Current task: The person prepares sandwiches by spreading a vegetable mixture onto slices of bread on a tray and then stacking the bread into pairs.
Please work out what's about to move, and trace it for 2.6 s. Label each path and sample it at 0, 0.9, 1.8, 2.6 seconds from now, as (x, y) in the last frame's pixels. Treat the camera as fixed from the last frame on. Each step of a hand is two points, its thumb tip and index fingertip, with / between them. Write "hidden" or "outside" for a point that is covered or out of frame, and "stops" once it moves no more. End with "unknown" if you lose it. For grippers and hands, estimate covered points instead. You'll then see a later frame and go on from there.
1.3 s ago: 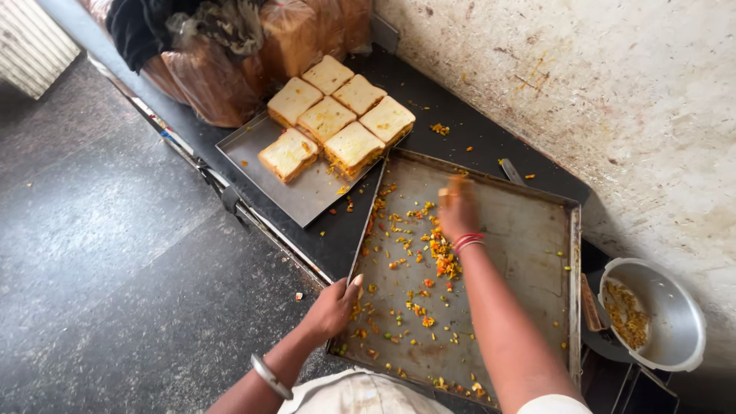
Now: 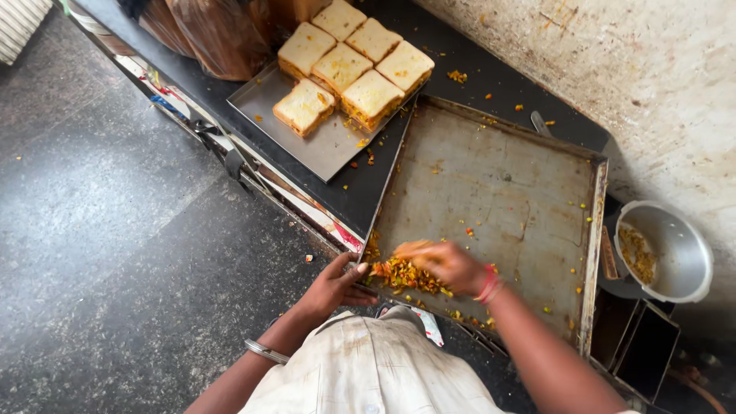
chopped vegetable mixture: (405, 274) (415, 274) (407, 263) (368, 266)
left hand: (362, 265)/(366, 261) (373, 260)/(381, 265) (353, 268)/(357, 266) (346, 267)/(358, 268)
right hand: (418, 264)/(404, 258) (555, 346)/(566, 330) (434, 284)/(427, 271) (374, 267)/(362, 250)

